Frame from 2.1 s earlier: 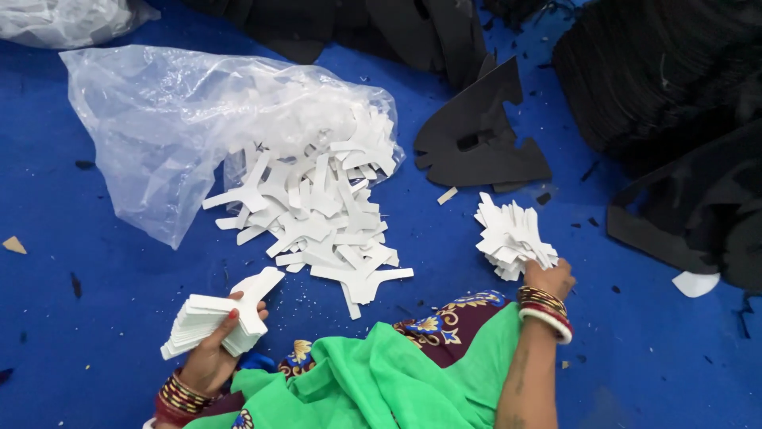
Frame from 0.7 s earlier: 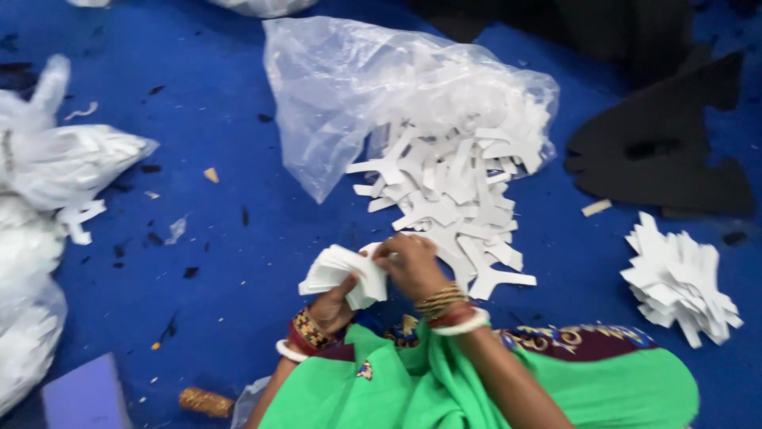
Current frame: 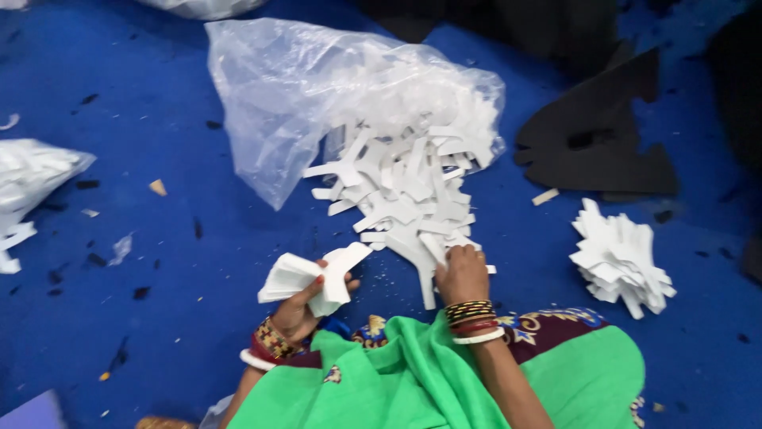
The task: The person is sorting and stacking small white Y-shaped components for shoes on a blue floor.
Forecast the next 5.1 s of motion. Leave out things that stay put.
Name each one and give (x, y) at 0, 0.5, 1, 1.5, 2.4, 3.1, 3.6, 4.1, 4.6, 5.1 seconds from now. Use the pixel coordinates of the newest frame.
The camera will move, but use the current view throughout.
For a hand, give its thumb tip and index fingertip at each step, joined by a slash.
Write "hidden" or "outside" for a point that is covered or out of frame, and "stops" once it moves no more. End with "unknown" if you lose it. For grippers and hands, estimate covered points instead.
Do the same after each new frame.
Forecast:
white Y-shaped piece: (458, 262) (631, 235) (624, 260) hidden hidden hidden hidden hidden hidden hidden
white Y-shaped piece: (417, 253) (417, 253) (417, 253) (422, 269) (405, 265) (618, 259) (618, 259) hidden hidden hidden
white Y-shaped piece: hidden hidden hidden hidden hidden (402, 241) (398, 242) (403, 273) (545, 243) (616, 257)
right hand: (440, 268)/(451, 258) (618, 244)/(642, 245) (443, 264)/(446, 252) (423, 260)/(436, 256) (427, 282)/(417, 268) (575, 265)/(570, 242) (410, 261)/(413, 238) (401, 270)/(398, 248) (568, 246)/(565, 252) (540, 248)/(560, 235)

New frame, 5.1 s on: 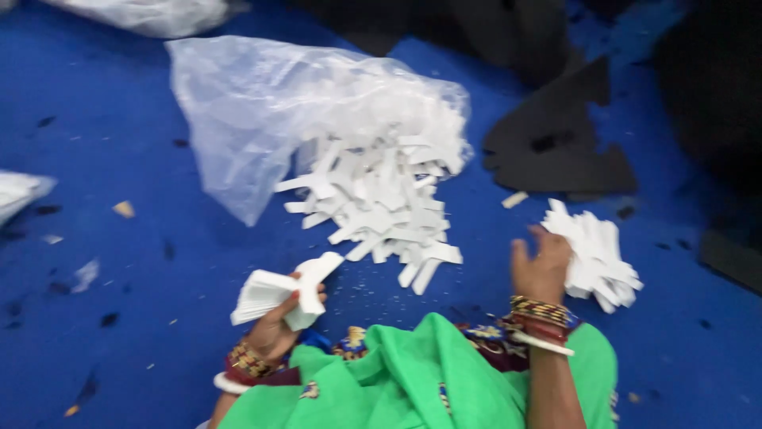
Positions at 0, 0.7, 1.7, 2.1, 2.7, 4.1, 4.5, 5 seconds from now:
white Y-shaped piece: hidden (403, 258) (361, 263) (307, 278) (311, 280) hidden hidden hidden
white Y-shaped piece: hidden hidden (422, 284) (422, 284) (416, 286) (298, 285) (304, 284) hidden
right hand: (517, 244)/(536, 230) (426, 277)/(397, 257) (371, 268)/(369, 274) (327, 284)/(334, 287) (410, 284)/(429, 267) (324, 294)/(300, 287) (418, 240)/(414, 222) (423, 269)/(443, 243)

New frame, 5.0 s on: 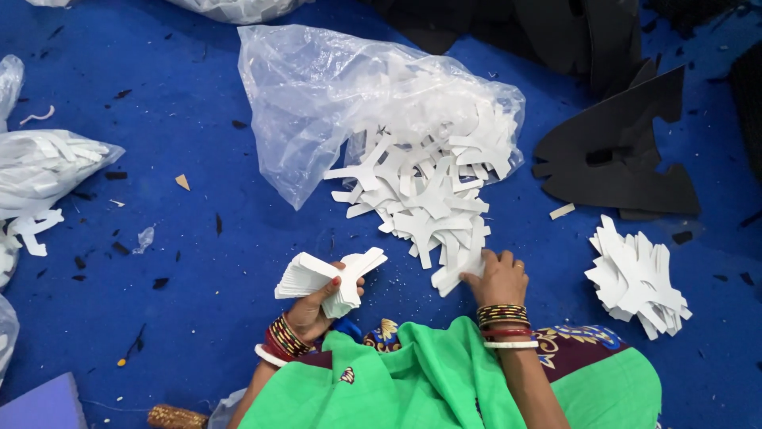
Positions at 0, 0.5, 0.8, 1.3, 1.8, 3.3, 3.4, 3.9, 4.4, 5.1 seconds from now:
white Y-shaped piece: (467, 262) (454, 259) (455, 262) (582, 255) (633, 277) hidden hidden hidden hidden hidden
white Y-shaped piece: hidden hidden hidden hidden (433, 241) (345, 272) (346, 275) (346, 277) hidden hidden
white Y-shaped piece: hidden hidden hidden hidden hidden (440, 260) (440, 260) (446, 252) (576, 254) (635, 277)
right hand: (463, 275)/(486, 251) (453, 283)/(461, 264) (456, 279)/(454, 250) (604, 262)/(607, 258) (419, 250)/(421, 237) (353, 282)/(353, 287) (357, 284)/(357, 287) (426, 269)/(452, 252) (570, 265)/(583, 249) (450, 276)/(449, 257)

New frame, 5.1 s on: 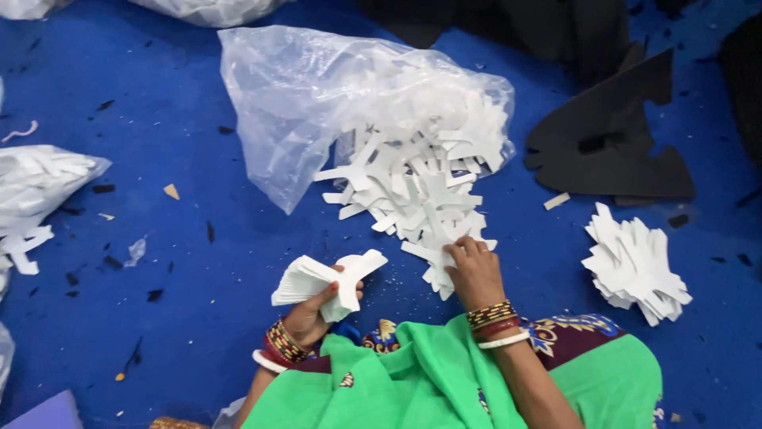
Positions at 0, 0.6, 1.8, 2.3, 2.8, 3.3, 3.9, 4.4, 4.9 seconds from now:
stack of white Y-shaped pieces: (326, 281) (323, 283) (325, 284) (323, 288) (320, 285) (322, 285) (320, 282) (310, 284) (323, 285)
white Y-shaped piece: (441, 259) (345, 280) (344, 283) hidden hidden hidden hidden hidden hidden
white Y-shaped piece: hidden (441, 246) (573, 246) (634, 268) hidden hidden hidden hidden hidden
white Y-shaped piece: hidden hidden (470, 265) (470, 265) (454, 256) (456, 253) (395, 268) (338, 283) (634, 260)
right hand: (447, 270)/(446, 250) (360, 274)/(360, 269) (599, 243)/(601, 235) (563, 249)/(572, 236) (455, 280)/(471, 260) (463, 274)/(465, 250) (416, 273)/(415, 258) (376, 297)/(353, 279) (623, 279)/(643, 264)

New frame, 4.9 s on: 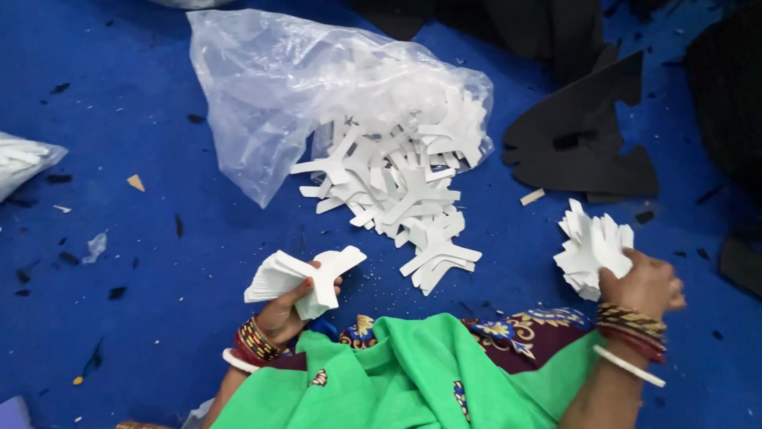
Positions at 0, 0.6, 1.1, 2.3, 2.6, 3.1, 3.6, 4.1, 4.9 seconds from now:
white Y-shaped piece: (438, 248) (435, 241) (562, 227) (597, 253) hidden hidden hidden hidden hidden
white Y-shaped piece: hidden hidden (444, 250) (435, 247) (437, 258) (311, 275) (318, 275) (323, 275) hidden
white Y-shaped piece: hidden hidden hidden hidden hidden (439, 253) (439, 253) (443, 253) (603, 258)
right hand: (594, 270)/(612, 257) (423, 253)/(444, 233) (572, 238)/(569, 223) (434, 259)/(436, 242) (444, 261)/(450, 254) (333, 279)/(322, 276) (340, 283)/(327, 280) (450, 263)/(459, 250) (525, 257)/(537, 264)

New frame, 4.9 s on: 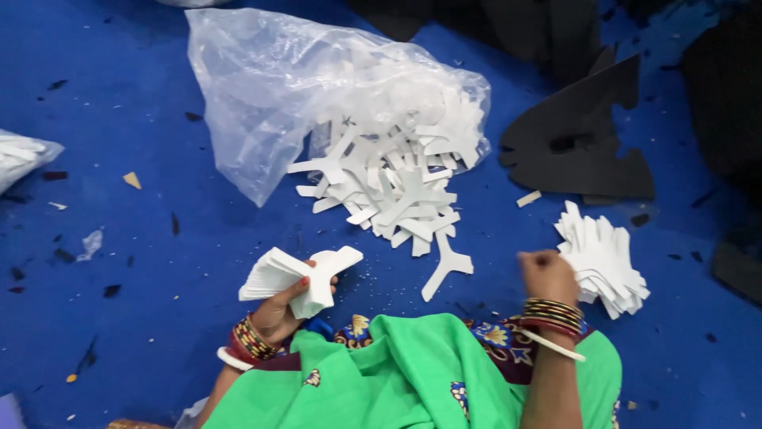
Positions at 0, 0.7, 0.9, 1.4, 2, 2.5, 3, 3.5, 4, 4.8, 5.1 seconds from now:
white Y-shaped piece: (449, 262) (446, 250) (390, 239) (301, 275) (312, 275) hidden hidden hidden hidden hidden hidden
white Y-shaped piece: hidden hidden hidden hidden hidden (427, 270) (426, 273) (426, 273) (426, 273) (457, 236) (628, 271)
white Y-shaped piece: hidden hidden hidden hidden hidden (411, 206) (412, 207) (320, 257) (313, 271) (319, 276) (324, 278)
left hand: (307, 279)/(317, 265) (305, 278)/(316, 263) (304, 279)/(314, 262) (291, 277)/(304, 263) (301, 286)/(307, 269) (304, 283)/(310, 266) (305, 286)/(311, 268) (301, 283)/(307, 265) (298, 279)/(306, 264) (302, 283)/(314, 269) (310, 280)/(320, 267)
right hand: (522, 254)/(534, 261) (438, 262)/(448, 254) (385, 250)/(379, 232) (329, 294)/(304, 276) (396, 237)/(396, 219) (442, 268)/(449, 253) (392, 226)/(418, 201) (348, 263)/(334, 248) (334, 287)/(313, 277) (472, 228)/(476, 223) (630, 271)/(653, 270)

